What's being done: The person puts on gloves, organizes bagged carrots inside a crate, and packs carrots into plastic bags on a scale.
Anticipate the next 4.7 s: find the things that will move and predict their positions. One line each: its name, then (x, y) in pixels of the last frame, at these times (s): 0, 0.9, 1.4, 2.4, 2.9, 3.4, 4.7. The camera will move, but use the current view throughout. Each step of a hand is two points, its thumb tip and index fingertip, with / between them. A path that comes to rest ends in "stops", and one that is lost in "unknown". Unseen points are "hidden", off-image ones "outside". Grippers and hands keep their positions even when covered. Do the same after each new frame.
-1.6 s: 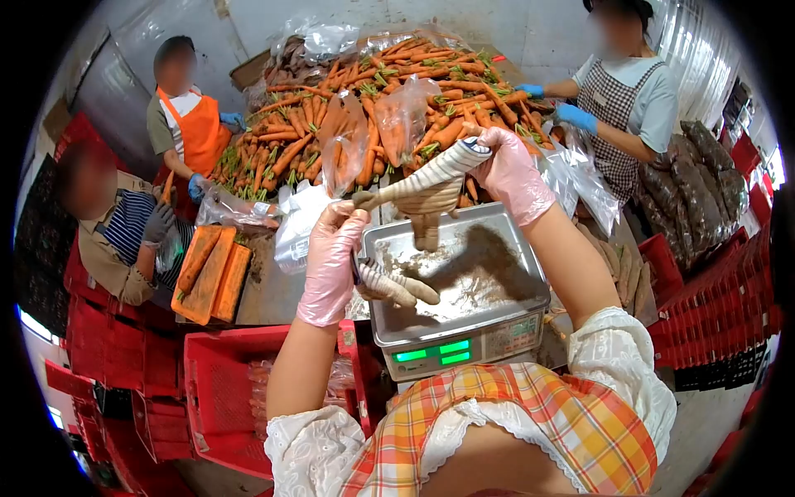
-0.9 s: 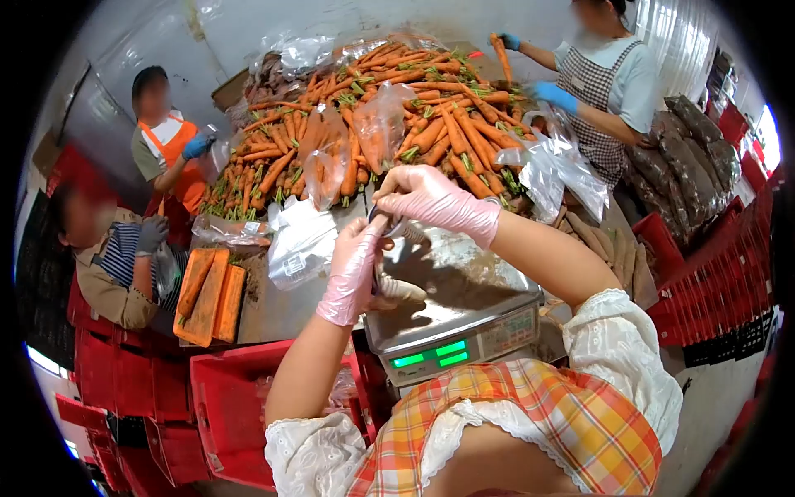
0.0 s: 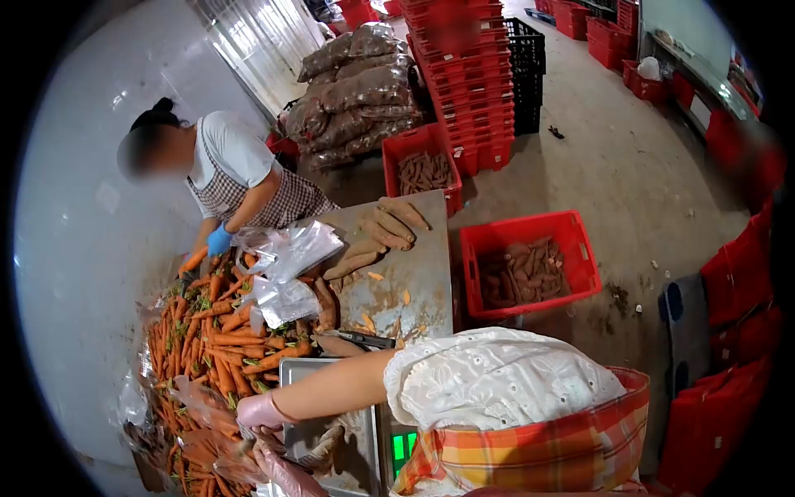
left hand: (266, 441)/(251, 432) (271, 443)/(267, 442) (265, 439)/(268, 442) (243, 469)/(244, 465) (254, 480)/(261, 481) (278, 447)/(268, 448) (283, 430)/(284, 411)
right hand: (238, 420)/(241, 420) (227, 454)/(234, 459) (258, 459)/(241, 459) (222, 431)/(206, 446) (208, 441)/(203, 467) (213, 409)/(212, 419) (185, 406)/(174, 454)

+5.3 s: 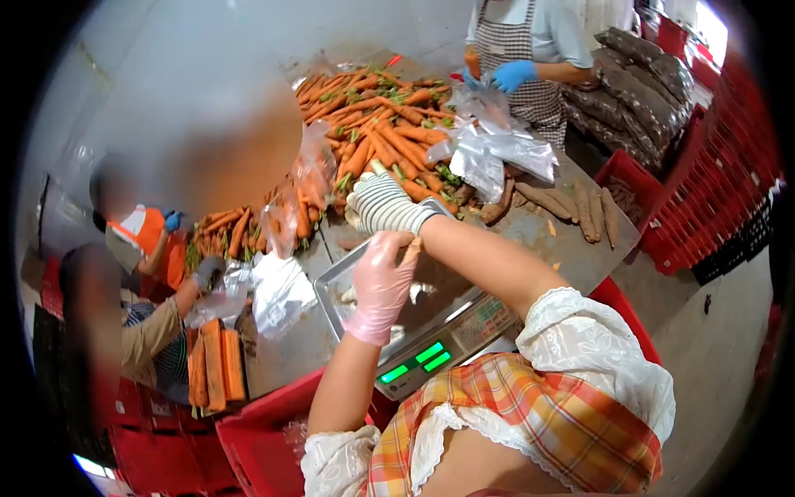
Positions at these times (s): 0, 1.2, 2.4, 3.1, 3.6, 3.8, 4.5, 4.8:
left hand: (414, 243)/(408, 239) (317, 265)/(322, 252) (260, 256)/(271, 250) (298, 245)/(317, 239) (268, 212)/(311, 199) (278, 214)/(302, 197) (272, 217)/(282, 193) (262, 229)/(269, 210)
right hand: (354, 214)/(359, 203) (328, 238)/(335, 229) (323, 312)/(334, 307) (309, 301)/(312, 295) (306, 288)/(311, 284) (310, 287)/(314, 286) (310, 309)/(311, 303) (311, 317)/(310, 312)

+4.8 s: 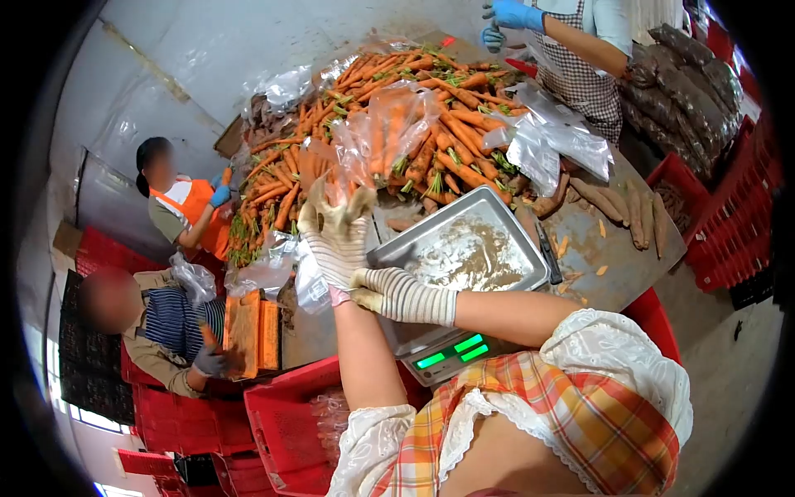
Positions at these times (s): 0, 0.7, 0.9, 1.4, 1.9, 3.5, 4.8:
clear bag of two carrots: (400, 124) (400, 124) (400, 124) (400, 124) (400, 124) (417, 239) (431, 281)
left hand: (311, 208)/(320, 189) (326, 220)/(342, 194) (327, 215)/(334, 207) (339, 209)/(331, 201) (362, 191)/(371, 197) (338, 232)/(331, 223) (350, 308)/(358, 298)
right hand: (355, 299)/(355, 294) (386, 205)/(386, 202) (368, 288)/(363, 274) (371, 277)/(370, 273) (355, 291)/(361, 281) (313, 85)/(319, 96) (404, 290)/(388, 290)

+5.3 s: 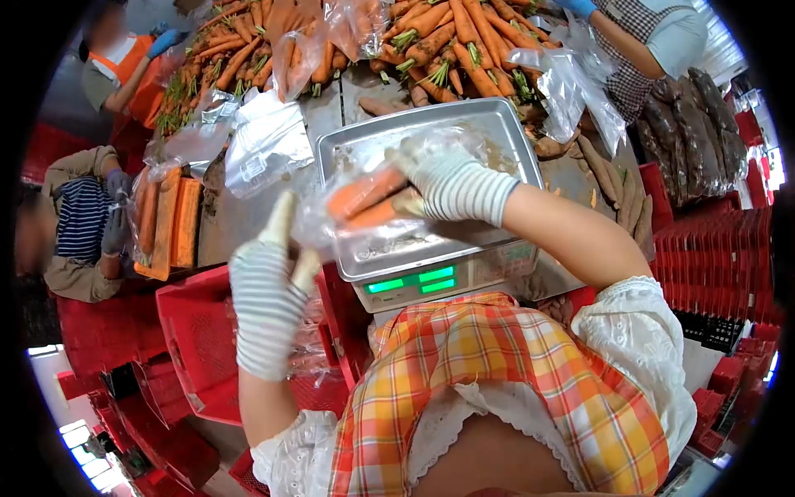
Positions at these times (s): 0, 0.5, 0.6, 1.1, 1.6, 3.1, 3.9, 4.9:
clear bag of two carrots: (379, 195) (427, 195) (431, 187) (436, 196) (479, 190) (424, 200) (387, 212) (263, 372)
clear labelled bag of carrots: (355, 25) (355, 25) (355, 25) (355, 25) (355, 25) (355, 25) (355, 25) (326, 31)
left hand: (314, 249)/(291, 195) (249, 271)/(266, 216) (250, 298)/(252, 232) (335, 237)/(329, 233) (401, 265)/(477, 206) (395, 173)/(390, 149) (328, 235)/(330, 218) (246, 380)/(247, 378)
right hand: (400, 199)/(399, 159) (566, 203)/(560, 178) (582, 194)/(579, 169) (583, 183)/(598, 150) (591, 115)/(535, 115) (464, 232)/(444, 214) (401, 27)/outside unknown

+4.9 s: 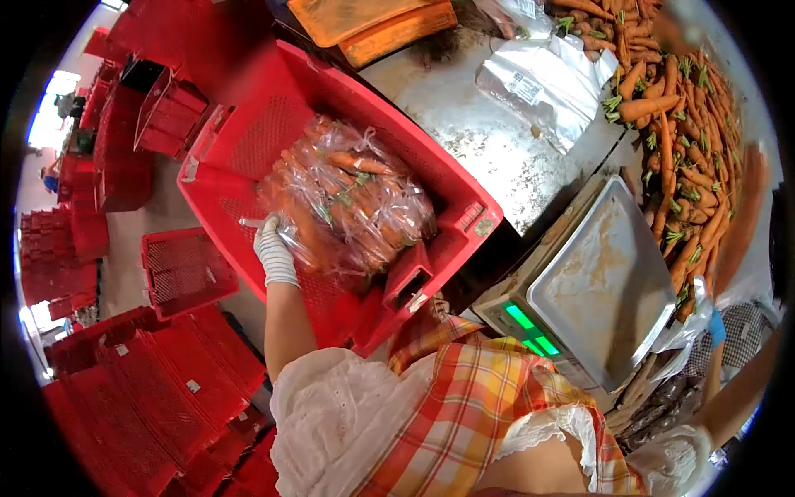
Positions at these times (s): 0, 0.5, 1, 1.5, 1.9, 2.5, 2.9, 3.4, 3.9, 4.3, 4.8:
clear bag of two carrots: (296, 224) (271, 213) (274, 204) (274, 204) (274, 204) (274, 204) (274, 204) (274, 204) (274, 204) (274, 204) (271, 191)
clear labelled bag of carrots: (740, 224) (705, 348) (681, 357) (667, 327) (649, 321) (660, 286) (655, 283) (650, 287) (649, 286) (650, 282) (646, 275)
tied clear bag of carrots: (366, 171) (366, 171) (366, 171) (358, 157) (355, 155) (346, 160) (353, 160) (380, 185) stops
left hand: (274, 217)/(276, 213) (231, 199)/(246, 200) (285, 175)/(297, 172) (388, 147)/(363, 148) (380, 149)/(350, 145) (362, 134)/(359, 146) (352, 166)/(365, 165) (380, 188)/(392, 188) (397, 188)/(393, 183) (372, 194)/(366, 163) (314, 191)/(293, 182)

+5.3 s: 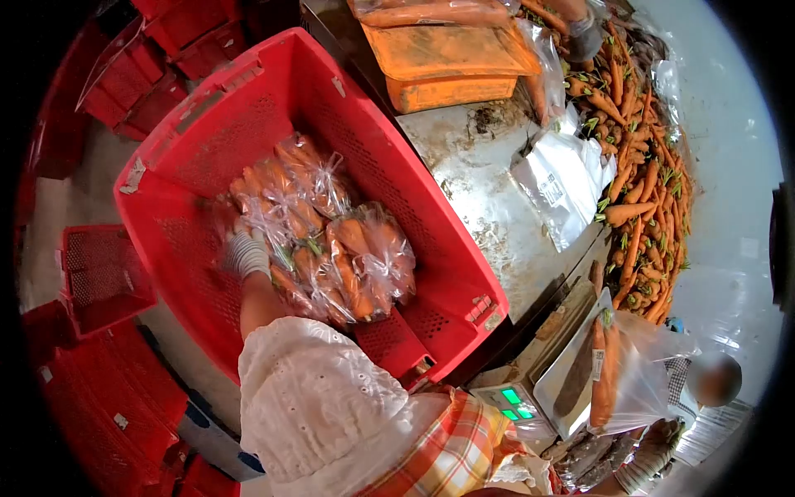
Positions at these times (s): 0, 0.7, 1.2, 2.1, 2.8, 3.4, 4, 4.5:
clear bag of two carrots: (231, 236) (237, 232) (237, 232) (236, 220) (241, 220) (241, 232) stops
left hand: (252, 235)/(235, 229) (298, 195)/(274, 199) (270, 201)/(266, 204) (254, 207)/(257, 209) (268, 220)/(236, 211) (339, 179)/(312, 171) (343, 165)/(338, 169) (362, 190)/(336, 170)
right hand: (685, 429)/(678, 429) (696, 414)/(686, 417) (687, 423)/(679, 423) (670, 429)/(662, 430) (675, 426)/(671, 423) (684, 422)/(678, 423) (671, 419)/(669, 423) (677, 422)/(668, 423)

